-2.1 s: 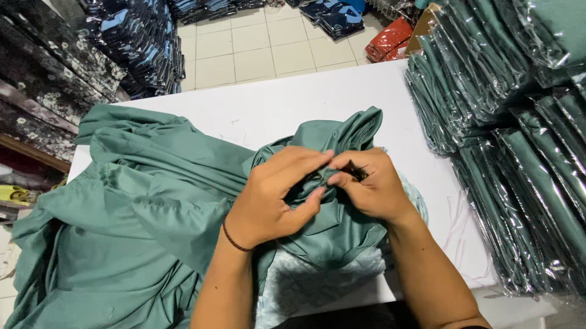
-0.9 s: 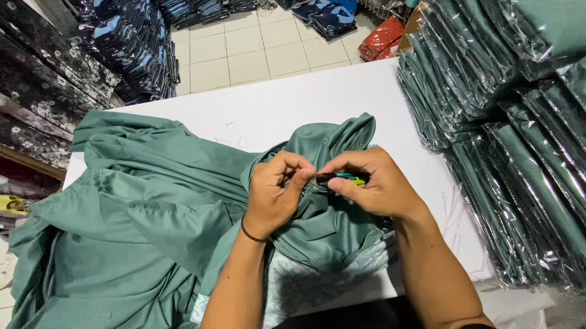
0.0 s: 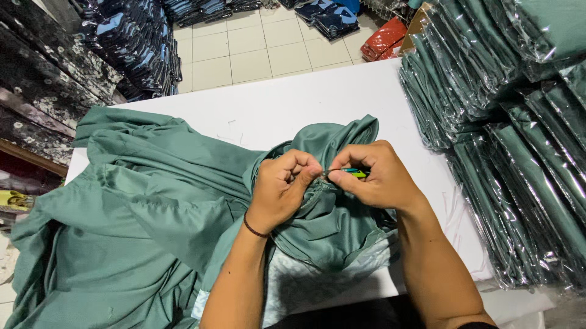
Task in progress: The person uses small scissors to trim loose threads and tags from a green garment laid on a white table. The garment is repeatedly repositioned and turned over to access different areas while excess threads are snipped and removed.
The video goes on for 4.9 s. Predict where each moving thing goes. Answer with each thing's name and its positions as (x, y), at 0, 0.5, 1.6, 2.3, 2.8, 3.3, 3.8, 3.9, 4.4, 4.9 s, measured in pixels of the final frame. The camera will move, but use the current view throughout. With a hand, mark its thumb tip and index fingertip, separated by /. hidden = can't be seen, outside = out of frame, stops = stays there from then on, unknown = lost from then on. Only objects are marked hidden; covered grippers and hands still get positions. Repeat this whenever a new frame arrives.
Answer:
green garment: (316, 219) (317, 219) (322, 213) (329, 210) (307, 196) (306, 197) (294, 194) (291, 200) (308, 198) (326, 192)
small green thread snips: (348, 172) (348, 176) (376, 138) (378, 113) (383, 148) (392, 127) (379, 150) (384, 146) (410, 127) (408, 139)
left hand: (319, 164)/(318, 172) (323, 169)/(322, 177) (359, 175)/(372, 119) (361, 179)/(334, 116) (275, 138)/(274, 137) (286, 145)/(298, 140) (254, 119)/(264, 113) (285, 133)/(280, 119) (251, 132)/(240, 111) (344, 204)/(308, 166)
right hand: (330, 173)/(332, 174) (329, 180)/(335, 184) (363, 148)/(366, 122) (349, 113)/(348, 120) (354, 152)/(354, 149) (364, 132)/(363, 127) (340, 164)/(368, 120) (307, 202)/(330, 146) (396, 122)/(376, 136) (389, 146)/(390, 151)

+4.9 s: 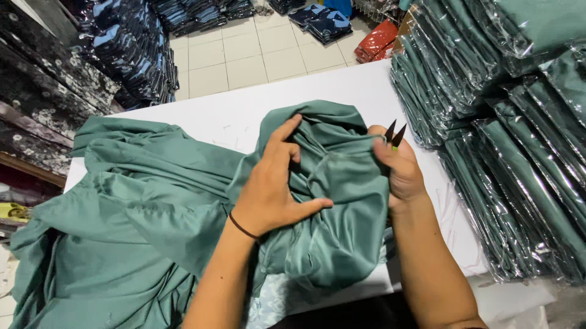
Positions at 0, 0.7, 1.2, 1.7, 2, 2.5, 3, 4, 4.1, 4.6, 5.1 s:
green garment: (316, 192) (317, 200) (318, 200) (319, 203) (319, 202) (312, 201) (324, 188) (326, 207) (323, 206) (315, 204) (304, 205)
small green thread snips: (394, 137) (380, 149) (370, 149) (352, 155) (356, 155) (352, 155) (404, 131) (369, 164) (360, 164) (353, 154) (357, 160)
left hand: (333, 203)/(296, 167) (316, 149)/(316, 141) (313, 140)/(315, 142) (325, 139)/(329, 139) (316, 134)/(320, 139) (229, 113)/(234, 72) (332, 234)/(307, 176) (331, 164)/(339, 168) (329, 163)/(338, 162) (327, 156)/(329, 158) (235, 120)/(261, 76)
right hand: (375, 144)/(377, 150) (355, 145)/(360, 141) (342, 148)/(349, 121) (340, 158)/(335, 153) (343, 154)/(339, 154) (329, 164)/(340, 143) (379, 124)/(386, 126) (349, 167)/(346, 161) (340, 165)/(339, 164) (334, 153)/(336, 165) (337, 165)/(335, 161)

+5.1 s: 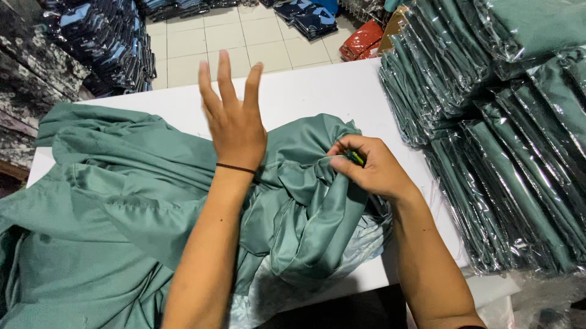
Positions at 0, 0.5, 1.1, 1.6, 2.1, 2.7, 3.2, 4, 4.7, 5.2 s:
green garment: (298, 201) (308, 201) (301, 204) (302, 202) (309, 204) (310, 204) (311, 206) (312, 209) (304, 202) (291, 191)
small green thread snips: (353, 156) (358, 149) (347, 205) (361, 165) (356, 158) (350, 156) (351, 160) (347, 169) (346, 224) (356, 171)
white label strip: hidden (328, 168) (315, 165) (324, 174) (325, 172) (328, 177) (328, 179) (330, 179) (329, 195) (341, 177)
left hand: (228, 111)/(259, 65) (315, 148)/(317, 165) (302, 135)/(306, 154) (310, 145)/(315, 154) (317, 150)/(317, 134) (319, 154)/(316, 137) (323, 155)/(320, 137) (324, 154)/(314, 138) (306, 142)/(292, 132) (363, 231)/(352, 218)
right hand: (332, 161)/(330, 157) (336, 152)/(340, 152) (322, 197)/(325, 198) (331, 154)/(332, 155) (325, 152)/(326, 153) (333, 162)/(331, 162) (336, 164)/(335, 157) (328, 170)/(335, 165) (333, 233)/(342, 216) (349, 178)/(357, 162)

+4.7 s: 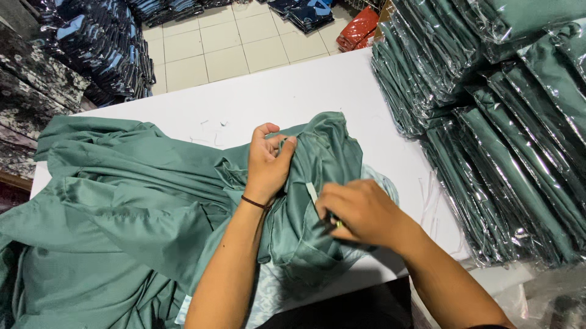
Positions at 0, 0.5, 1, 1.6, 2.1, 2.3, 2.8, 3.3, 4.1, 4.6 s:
green garment: (295, 201) (279, 191) (284, 204) (300, 204) (327, 214) (312, 214) (286, 195) (316, 185) (290, 155) (293, 181)
small green thread snips: (331, 222) (341, 167) (323, 167) (373, 130) (353, 151) (337, 144) (373, 153) (400, 135) (445, 105) (360, 198)
white label strip: (312, 194) (326, 174) (306, 174) (344, 146) (343, 167) (344, 168) (347, 171) (400, 23) (429, 73) (326, 188)
left hand: (292, 140)/(278, 131) (354, 228)/(343, 215) (260, 144)/(263, 143) (310, 175)/(319, 171) (319, 265)/(315, 222) (266, 215)/(272, 217) (201, 77)/(194, 90) (271, 147)/(272, 144) (167, 77)/(177, 46) (276, 158)/(275, 125)
right hand: (317, 232)/(328, 214) (335, 174)/(341, 158) (307, 174)/(312, 161) (347, 134)/(350, 132) (337, 161)/(329, 159) (318, 154)/(308, 143) (342, 179)/(331, 168) outside/(418, 8) (441, 67)/(456, 56) (320, 196)/(331, 179)

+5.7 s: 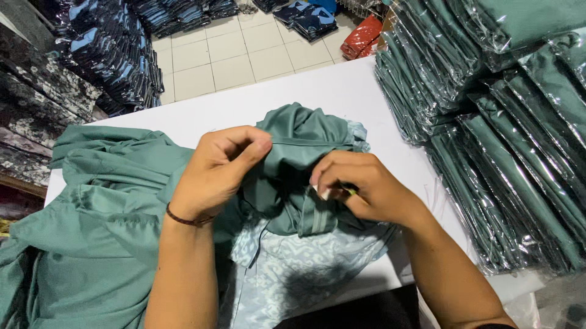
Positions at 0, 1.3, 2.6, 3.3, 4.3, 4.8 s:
green garment: (288, 183) (295, 181) (289, 193) (308, 199) (301, 195) (301, 192)
small green thread snips: (346, 190) (392, 135) (369, 172) (345, 166) (334, 148) (361, 149)
white label strip: (322, 192) (369, 141) (334, 182) (311, 176) (304, 161) (305, 159)
left hand: (263, 142)/(274, 148) (249, 167)/(261, 166) (272, 197)/(251, 206) (307, 172)/(307, 179) (291, 143)/(294, 153) (289, 146)/(288, 155)
right hand: (322, 188)/(318, 197) (367, 141)/(366, 140) (329, 181)/(329, 184) (311, 179)/(316, 179) (307, 170)/(305, 156) (318, 165)/(321, 147)

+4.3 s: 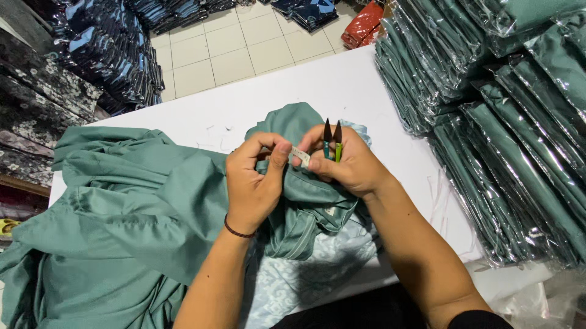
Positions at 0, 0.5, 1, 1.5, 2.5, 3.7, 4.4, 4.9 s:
green garment: (298, 192) (298, 189) (303, 199) (312, 197) (307, 205) (305, 207) (303, 200) (302, 193)
small green thread snips: (332, 142) (360, 142) (367, 148) (395, 168) (356, 187) (368, 185) (348, 162) (356, 163)
white label strip: (300, 156) (302, 154) (317, 149) (342, 177) (314, 192) (319, 194) (298, 177) (316, 177)
left hand: (286, 138)/(289, 148) (284, 141)/(284, 151) (310, 190)/(306, 149) (310, 190)/(311, 189) (310, 179)/(309, 182) (304, 198)/(303, 175) (317, 182)/(315, 174) (302, 176)/(302, 175)
right hand: (304, 165)/(302, 151) (316, 160)/(319, 141) (333, 151)/(335, 142) (354, 166)/(357, 167) (324, 194)/(329, 191) (319, 195)/(322, 164) (315, 180)/(322, 173) (323, 184)/(320, 177)

